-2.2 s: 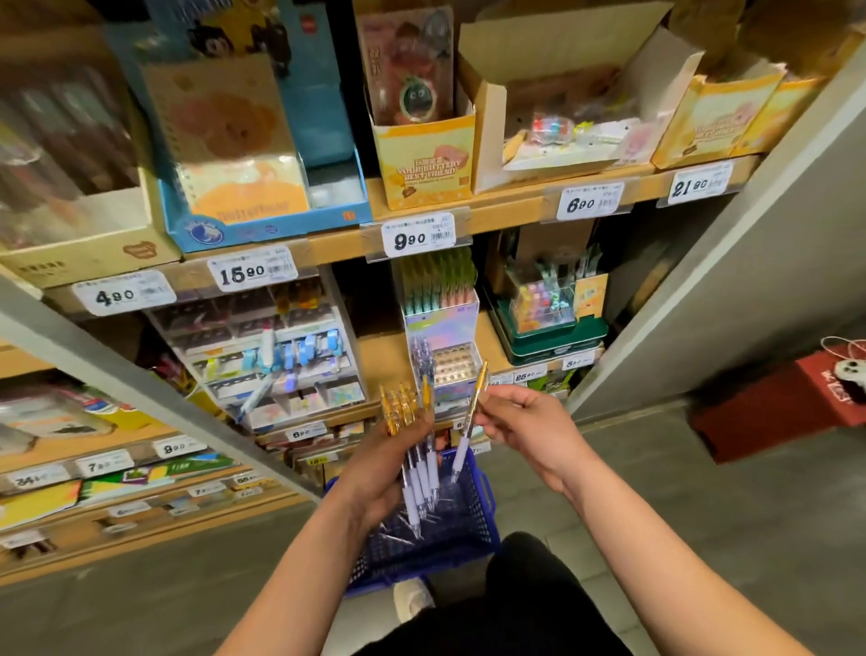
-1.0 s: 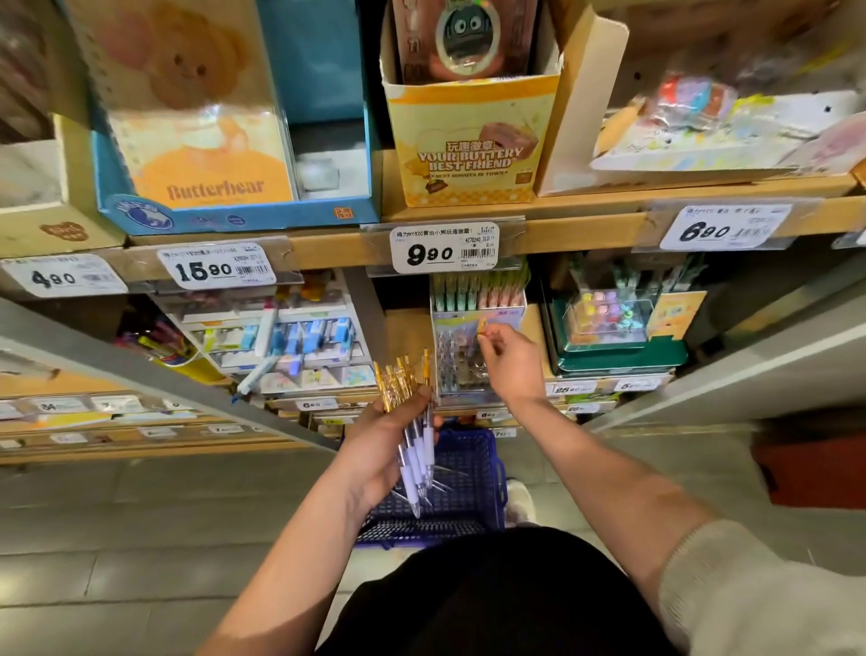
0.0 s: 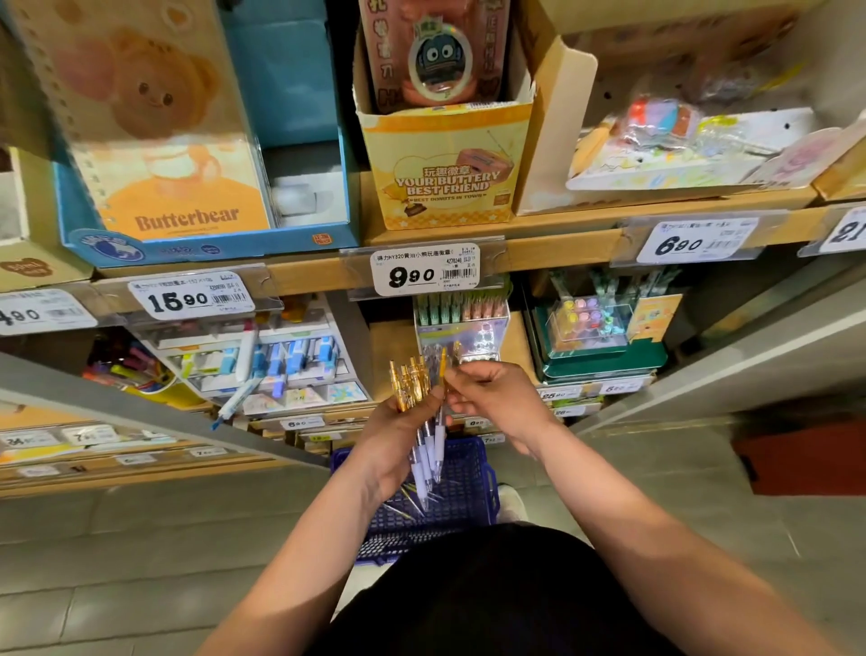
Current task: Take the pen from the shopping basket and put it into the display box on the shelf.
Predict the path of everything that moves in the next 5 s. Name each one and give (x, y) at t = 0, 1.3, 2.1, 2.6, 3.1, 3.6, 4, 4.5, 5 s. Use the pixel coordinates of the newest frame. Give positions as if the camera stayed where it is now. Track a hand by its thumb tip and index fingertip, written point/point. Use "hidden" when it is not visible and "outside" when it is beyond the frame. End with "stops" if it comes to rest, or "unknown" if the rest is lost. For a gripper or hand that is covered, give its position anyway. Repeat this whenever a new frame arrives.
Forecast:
bunch of yellow and lavender pens: (418, 426) (409, 439) (418, 435) (408, 444) (404, 446) (410, 436) (422, 438) (427, 439) (420, 443)
yellow and lavender pen: (441, 399) (464, 356) hidden hidden hidden hidden hidden hidden hidden
yellow and lavender pen: hidden hidden (458, 379) (467, 349) (461, 360) hidden hidden hidden hidden
yellow and lavender pen: hidden hidden hidden hidden hidden (433, 408) (475, 377) (479, 345) (468, 365)
left hand: (442, 391)/(445, 391) (425, 402)/(431, 403) (437, 395)/(444, 402) (426, 404)/(431, 407) (421, 403)/(424, 406) (431, 393)/(439, 402) (442, 399)/(450, 402) (436, 402)/(446, 409) (424, 404)/(435, 405)
right hand: (453, 370)/(448, 370) (472, 356)/(476, 362) (472, 361)/(466, 351) (471, 346)/(476, 341) (464, 366)/(465, 372) (441, 374)/(438, 386) (491, 354)/(490, 349) (489, 345)/(491, 340) (473, 363)/(474, 364)

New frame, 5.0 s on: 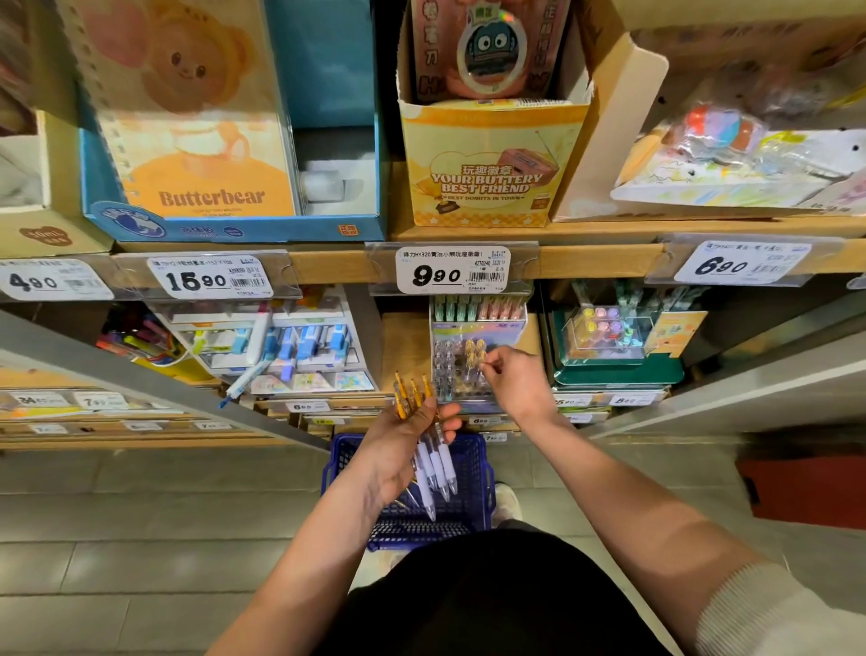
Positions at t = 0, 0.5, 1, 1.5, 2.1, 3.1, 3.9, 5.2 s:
yellow and lavender pen: hidden hidden (449, 421) (504, 356) (476, 364) hidden hidden hidden
yellow and lavender pen: hidden hidden hidden hidden hidden (448, 420) (493, 361) hidden
left hand: (432, 402)/(443, 404) (435, 399)/(440, 403) (447, 401)/(454, 404) (429, 395)/(439, 401) (418, 394)/(428, 400) (451, 402)/(459, 398) (427, 405)/(450, 402) (454, 407)/(456, 407)
right hand: (484, 364)/(485, 365) (479, 372)/(484, 391) (452, 387)/(454, 384) (515, 349)/(521, 345) (478, 374)/(479, 373) (447, 389)/(448, 382) (505, 362)/(507, 354) (457, 379)/(458, 375)

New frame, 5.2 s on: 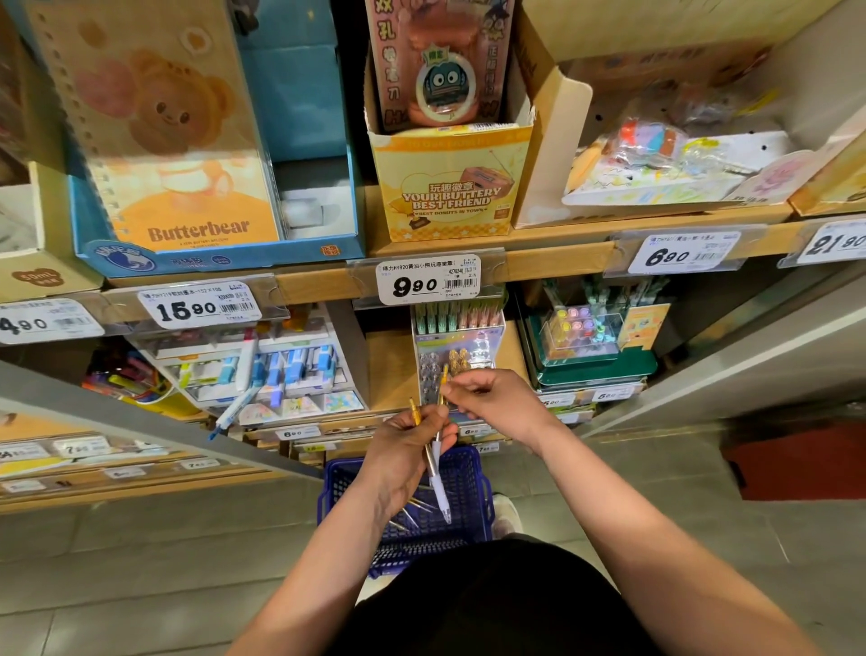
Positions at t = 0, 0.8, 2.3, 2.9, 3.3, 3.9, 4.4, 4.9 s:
yellow and lavender pen: (440, 413) (471, 380) hidden hidden hidden hidden hidden hidden
yellow and lavender pen: hidden (410, 447) (437, 428) (495, 363) (479, 383) (472, 394) (476, 396) hidden
left hand: (444, 413)/(446, 413) (393, 406)/(414, 409) (442, 421)/(443, 413) (419, 407)/(427, 406) (412, 410)/(421, 408) (405, 409)/(416, 409) (415, 410)/(425, 412) (399, 456)/(404, 449)
right hand: (444, 386)/(446, 382) (480, 379)/(479, 373) (442, 395)/(444, 392) (509, 354)/(513, 350) (486, 385)/(487, 380) (475, 391)/(479, 395) (476, 400)/(484, 403) (468, 427)/(463, 430)

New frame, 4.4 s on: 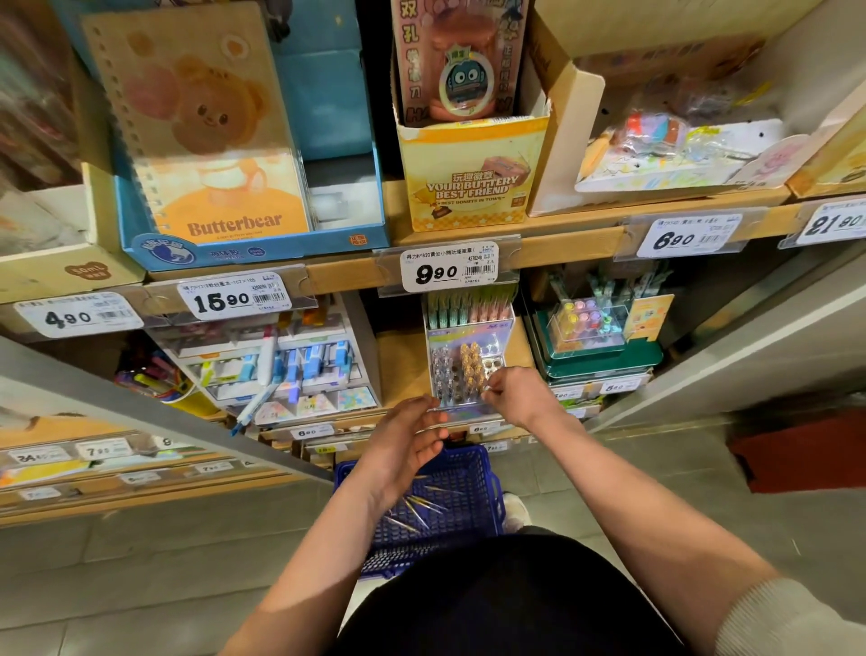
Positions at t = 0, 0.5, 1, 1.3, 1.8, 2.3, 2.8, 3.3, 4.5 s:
yellow and lavender pen: hidden hidden hidden (413, 510) (413, 510) (413, 510) (413, 510) (393, 513) hidden
yellow and lavender pen: hidden hidden hidden (400, 523) (400, 523) (400, 523) (400, 523) (400, 523) (378, 508)
left hand: (430, 400)/(440, 403) (417, 444)/(421, 439) (372, 515)/(375, 510) (373, 521)/(369, 512) (381, 538)/(378, 533) (394, 510)/(394, 507) (378, 491)/(382, 491) (397, 512)/(395, 519) (376, 501)/(381, 507)
right hand: (488, 393)/(495, 396) (483, 415)/(478, 418) (446, 499)/(444, 490) (435, 516)/(435, 502) (438, 528)/(439, 517) (422, 517)/(422, 505) (422, 515)/(428, 510) (394, 508)/(396, 509) (381, 516)/(378, 516)

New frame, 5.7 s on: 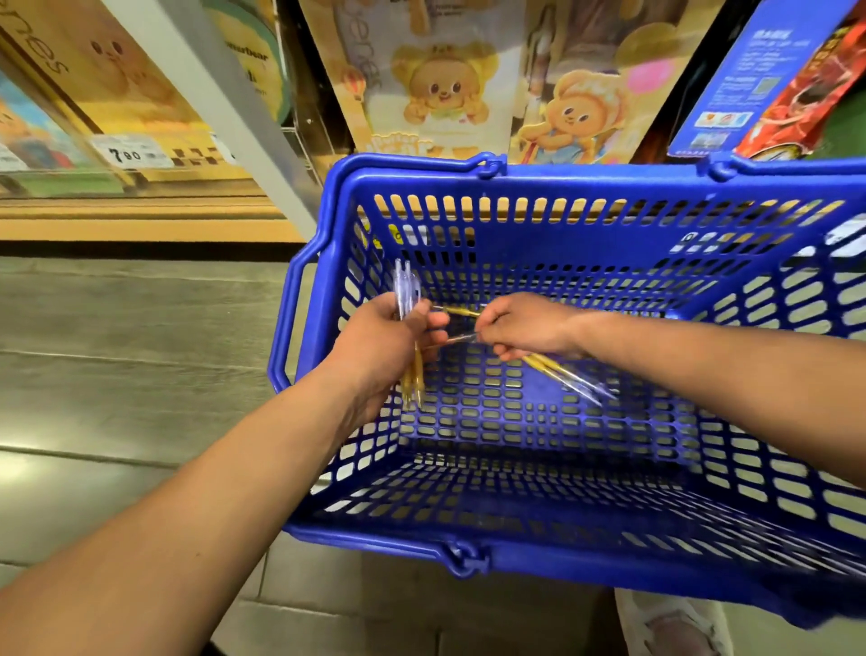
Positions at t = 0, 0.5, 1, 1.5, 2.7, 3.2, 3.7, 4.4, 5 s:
yellow and lavender pen: (457, 339) (488, 348) hidden hidden hidden hidden hidden hidden hidden
yellow and lavender pen: (559, 379) (559, 379) (556, 377) (528, 357) hidden hidden hidden hidden hidden
yellow and lavender pen: (570, 375) (570, 375) (570, 375) hidden (566, 365) (548, 345) (501, 361) (474, 361) hidden
handful of yellow and lavender pens: (410, 335) (473, 347) (447, 345) (440, 344) (455, 354) (451, 348) (449, 361) (446, 357) (458, 352)
left hand: (424, 303)/(433, 309) (486, 323)/(500, 331) (465, 326)/(468, 327) (462, 319)/(466, 324) (478, 341)/(481, 347) (470, 330)/(475, 336) (465, 341)/(471, 349) (475, 355)/(479, 337) (485, 348)/(487, 333)
right hand: (475, 336)/(475, 339) (486, 304)/(488, 321) (557, 382)/(574, 374) (546, 365)/(550, 364) (588, 377)/(600, 371) (547, 347)/(558, 347) (507, 337)/(495, 326) (475, 315)/(460, 304) (646, 346)/(636, 341)

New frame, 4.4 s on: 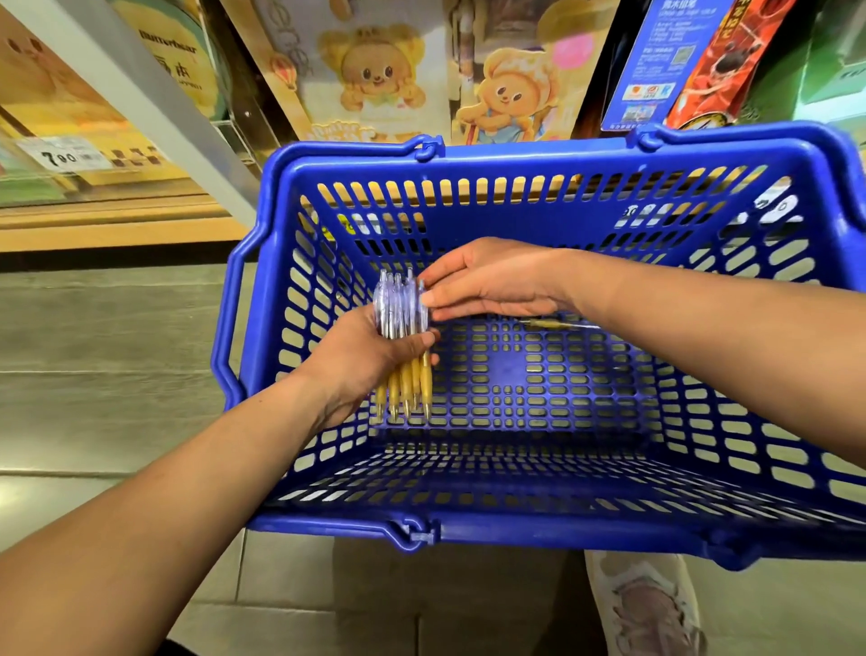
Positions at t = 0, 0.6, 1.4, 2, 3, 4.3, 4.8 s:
yellow and lavender pen: (563, 325) (567, 329) (447, 348) hidden hidden hidden hidden
yellow and lavender pen: (457, 304) (457, 304) (453, 304) (451, 304) (450, 326) hidden hidden
yellow and lavender pen: (490, 295) (490, 295) (490, 295) (490, 295) hidden (496, 323) (477, 355)
handful of yellow and lavender pens: (401, 344) (412, 338) (412, 341) (399, 340) (385, 326) (396, 335) (409, 319)
left hand: (428, 340)/(433, 322) (437, 332)/(441, 318) (433, 333)/(445, 324) (421, 328)/(429, 318) (407, 304)/(410, 306) (425, 323)/(429, 328) (436, 304)/(440, 309)
right hand: (427, 300)/(413, 291) (604, 322)/(595, 319) (457, 319)/(438, 310) (471, 309)/(465, 302) (455, 295)/(460, 304) (526, 313)/(499, 297) (461, 343)/(467, 347)

